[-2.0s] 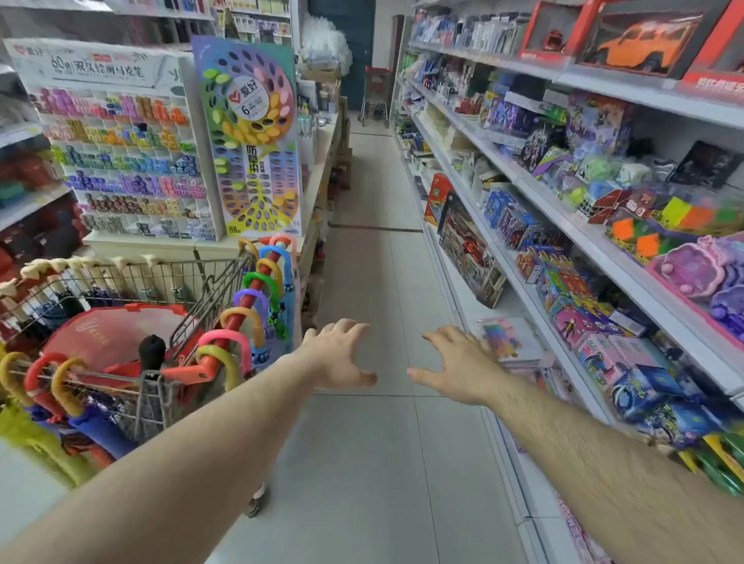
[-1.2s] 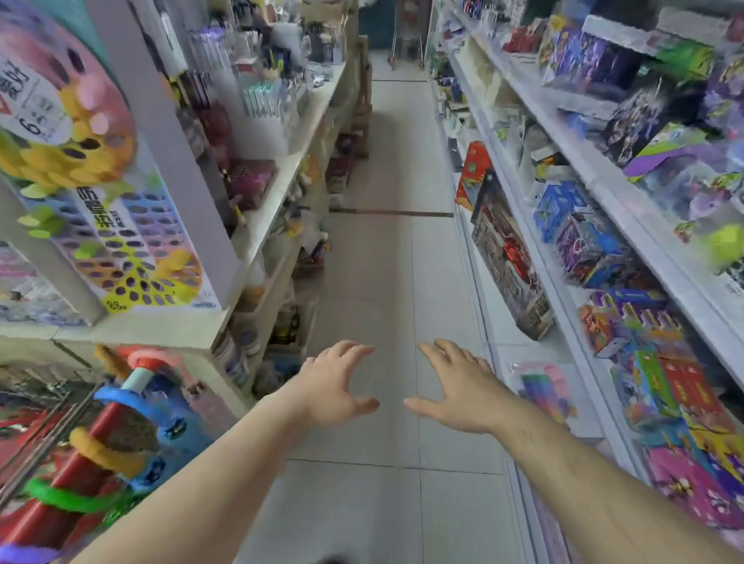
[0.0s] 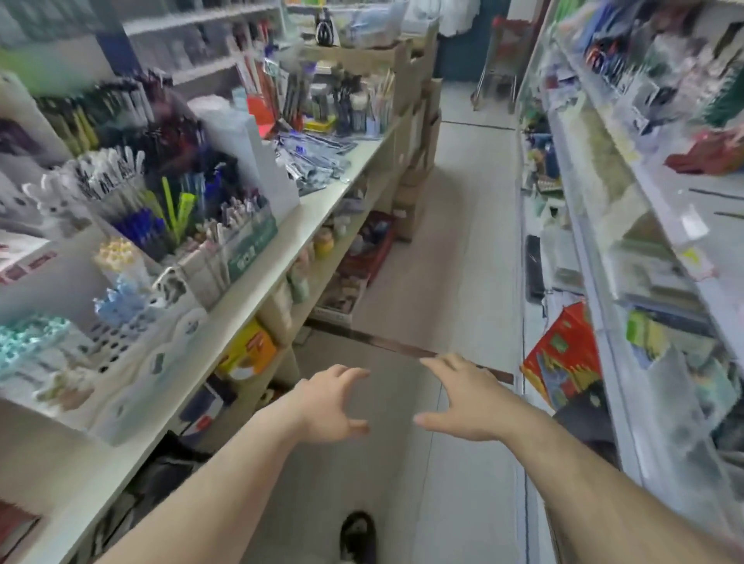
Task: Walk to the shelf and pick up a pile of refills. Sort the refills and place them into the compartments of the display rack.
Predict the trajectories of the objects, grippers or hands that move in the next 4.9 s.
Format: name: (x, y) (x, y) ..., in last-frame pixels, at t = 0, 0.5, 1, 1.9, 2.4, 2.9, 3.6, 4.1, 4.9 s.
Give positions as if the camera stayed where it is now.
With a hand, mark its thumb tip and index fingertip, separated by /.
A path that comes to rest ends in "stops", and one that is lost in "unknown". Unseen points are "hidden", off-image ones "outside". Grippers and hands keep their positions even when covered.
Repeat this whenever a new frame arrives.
bunch of packaged pen refills: hidden hidden hidden (273, 164) (239, 137) (249, 126) (252, 151) (248, 108) (234, 120)
dark navy refill packet: hidden hidden hidden hidden hidden hidden hidden (238, 92) (213, 104)
pink-topped refill packet: hidden hidden hidden hidden (215, 127) (226, 129) (229, 145) hidden hidden
left hand: (373, 426)/(371, 364) (394, 224)/(385, 207) (369, 164)/(352, 155) (285, 167)/(265, 171) (257, 147)/(250, 144) (267, 140)/(250, 134) (267, 152)/(260, 146) (263, 104)/(259, 99) (242, 117)/(238, 114)
right hand: (411, 416)/(418, 355) (408, 218)/(410, 198) (376, 159)/(365, 148) (298, 160)/(285, 156) (281, 147)/(274, 150) (270, 131)/(252, 119) (280, 133)/(253, 137) (283, 129)/(270, 126) (284, 127)/(279, 126)

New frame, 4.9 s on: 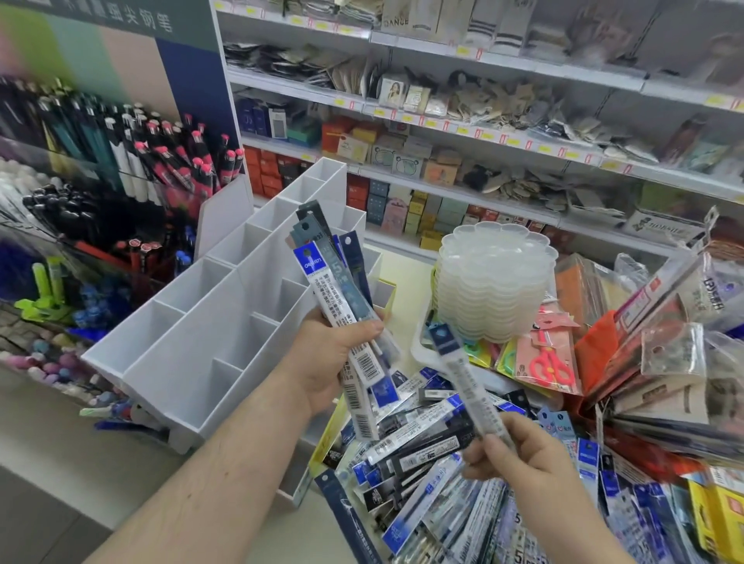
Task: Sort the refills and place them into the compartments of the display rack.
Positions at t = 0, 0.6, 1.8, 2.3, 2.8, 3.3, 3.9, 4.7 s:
bunch of packaged pen refills: (346, 320) (391, 385) (344, 358) (286, 304) (281, 277) (307, 273) (332, 306) (335, 329)
clear refill packet with navy top: (472, 390) (411, 324) (457, 376) (434, 320) (388, 287) (360, 284) stops
clear refill packet with bright blue top: hidden hidden (379, 354) (321, 296) (320, 275) (343, 280) (397, 288) (370, 285)
dark navy refill packet: (355, 265) hidden (371, 306) (307, 246) (306, 226) (337, 226) (356, 249) hidden
left hand: (384, 331)/(384, 321) (425, 402)/(441, 369) (390, 378)/(382, 359) (330, 318)/(320, 304) (324, 299)/(317, 280) (349, 300)/(343, 282) (360, 319)/(370, 306) (347, 356)/(378, 326)
right hand: (481, 442)/(469, 428) (385, 355)/(390, 359) (425, 385)/(404, 419) (421, 321)/(425, 351) (381, 298)/(380, 310) (396, 284)/(397, 273) (389, 281)/(382, 281) (346, 319)/(344, 327)

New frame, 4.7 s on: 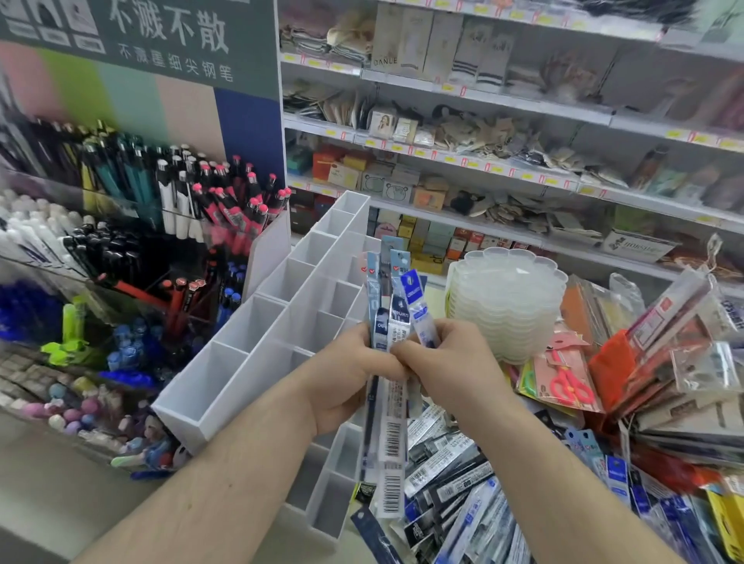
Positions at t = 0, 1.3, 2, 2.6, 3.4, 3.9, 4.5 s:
bunch of packaged pen refills: (386, 361) (380, 331) (373, 333) (375, 334) (370, 327) (361, 320) (354, 309)
clear refill packet with bright blue top: (420, 316) (450, 359) (449, 355) (449, 354) (461, 347) (488, 354) (448, 302)
small bundle of navy-topped refill packets: hidden (414, 389) (412, 370) (412, 358) (419, 349) (441, 352) (425, 313)
black and grey refill packet: hidden hidden (383, 335) (387, 323) (375, 307) (372, 307) (358, 297)
pink-topped refill packet: hidden (345, 257) (348, 271) (356, 274) (343, 263) (332, 266) (317, 252)
left hand: (403, 387)/(427, 355) (417, 360)/(416, 335) (417, 361)/(407, 330) (422, 362)/(416, 336) (412, 353)/(404, 325) (404, 337)/(399, 323) (390, 326)/(387, 312)
right hand: (396, 350)/(398, 359) (394, 377)/(398, 385) (409, 362)/(432, 384) (388, 380)/(398, 363) (414, 341)/(393, 360) (427, 359)/(431, 364) (413, 314)/(425, 326)

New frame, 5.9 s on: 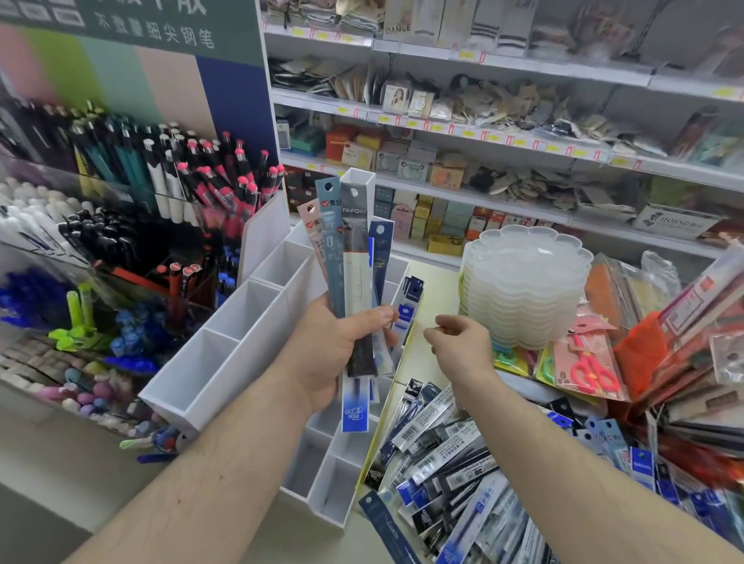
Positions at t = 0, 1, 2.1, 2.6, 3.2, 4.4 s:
bunch of packaged pen refills: (352, 297) (363, 315) (358, 309) (361, 309) (371, 318) (337, 268)
dark navy refill packet: (380, 265) (450, 300) (440, 271) (420, 271) stops
black and grey refill packet: (357, 281) (371, 298) (364, 287) (367, 290) (426, 312) (453, 159)
clear refill packet with blue ends: hidden hidden hidden hidden (387, 353) (369, 300)
teal 0.5 refill packets: hidden hidden hidden hidden (375, 273) (333, 239)
pink-topped refill packet: (314, 238) (338, 245) (329, 244) (334, 247) (352, 249) (298, 222)
left hand: (391, 308)/(388, 295) (399, 325)/(399, 309) (398, 320)/(397, 304) (400, 323)/(399, 309) (399, 343)/(412, 322) (368, 292)/(372, 264)
right hand: (426, 331)/(433, 320) (466, 288)/(466, 298) (449, 269)/(444, 269) (440, 290)/(433, 279) (411, 308)/(403, 302) (449, 167)/(440, 179)

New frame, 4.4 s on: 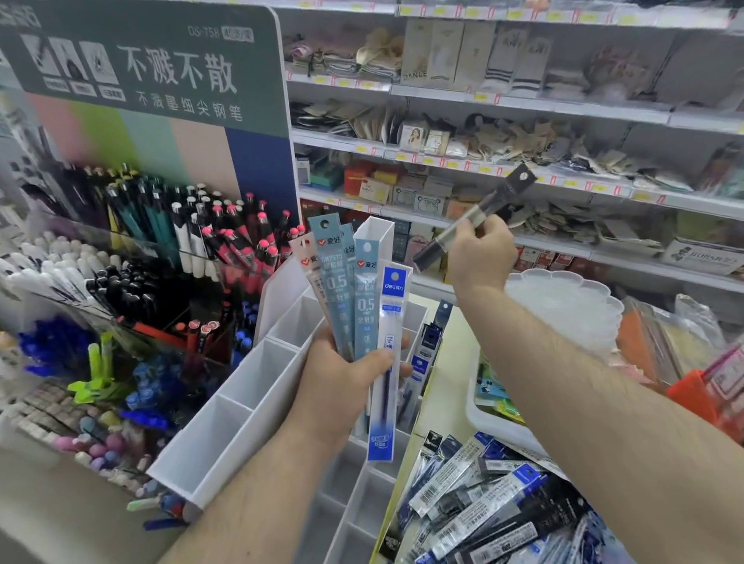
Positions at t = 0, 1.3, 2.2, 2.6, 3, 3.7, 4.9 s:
bunch of packaged pen refills: (355, 326) (360, 327) (356, 327) (359, 328) (384, 346) (400, 357) (409, 364)
black and grey refill packet: (474, 217) (406, 262) stops
clear refill packet with blue ends: (387, 361) (404, 408) (412, 293) (424, 317) stops
teal 0.5 refill packets: (351, 297) (362, 310) (354, 309) (356, 309) (401, 335) (449, 352) (458, 365)
pink-topped refill packet: (316, 279) (330, 288) (320, 289) (322, 290) (373, 299) (400, 323) (430, 340)
left hand: (387, 351)/(391, 323) (400, 347)/(400, 333) (393, 344)/(387, 333) (396, 345)/(391, 334) (420, 377)/(430, 353) (427, 372)/(434, 353) (441, 399)/(441, 379)
right hand: (468, 218)/(460, 231) (426, 316)/(424, 328) (434, 263)/(429, 281) (423, 286)/(436, 273) (387, 342)/(390, 339) (436, 339)/(434, 334) (472, 334)/(444, 348)

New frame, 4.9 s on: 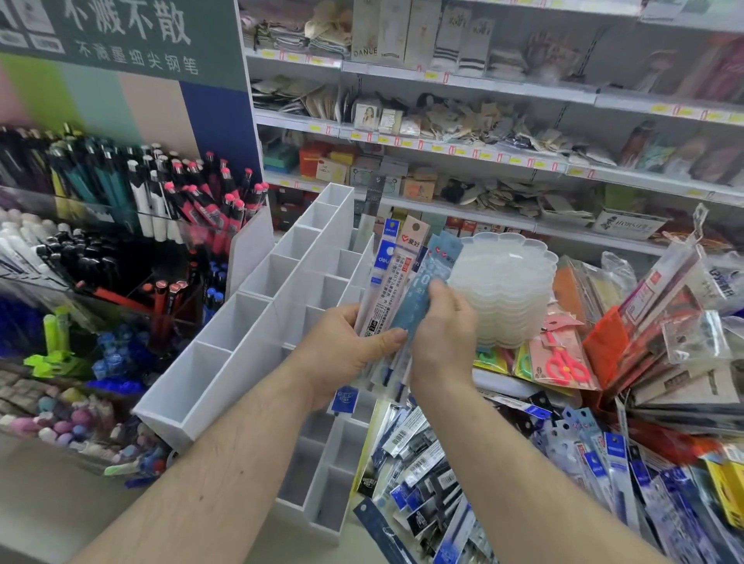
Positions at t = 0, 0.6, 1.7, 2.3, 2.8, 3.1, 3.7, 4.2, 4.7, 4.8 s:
bunch of packaged pen refills: (375, 308) (332, 276) (333, 283) (374, 325) (383, 323) (380, 312) (369, 313) (369, 309) (353, 298) (342, 292)
teal 0.5 refill packets: (418, 305) (459, 298) hidden (354, 290) (354, 290) (354, 290) (354, 290) hidden hidden hidden
pink-topped refill packet: (393, 285) (330, 247) (338, 253) (445, 304) (453, 309) (495, 296) (429, 301) (426, 307) (468, 308) (455, 314)
navy-topped refill packet with barcode: hidden hidden hidden (400, 311) (416, 308) (454, 302) (392, 340) (401, 324) (441, 308) (424, 326)
left hand: (406, 335)/(404, 319) (356, 275)/(362, 280) (350, 281)/(361, 288) (390, 324)/(410, 318) (400, 322)/(413, 318) (393, 307)/(406, 321) (387, 312)/(388, 299) (384, 308)/(385, 298) (363, 291)/(368, 283) (355, 286)/(359, 280)
right hand: (430, 279)/(406, 291) (465, 281)/(458, 292) (393, 284)/(391, 280) (430, 285)/(419, 295) (414, 299)/(412, 298) (448, 293)/(451, 295) (377, 313)/(398, 317) (377, 326)/(382, 318) (431, 304)/(432, 309) (418, 315)/(420, 320)

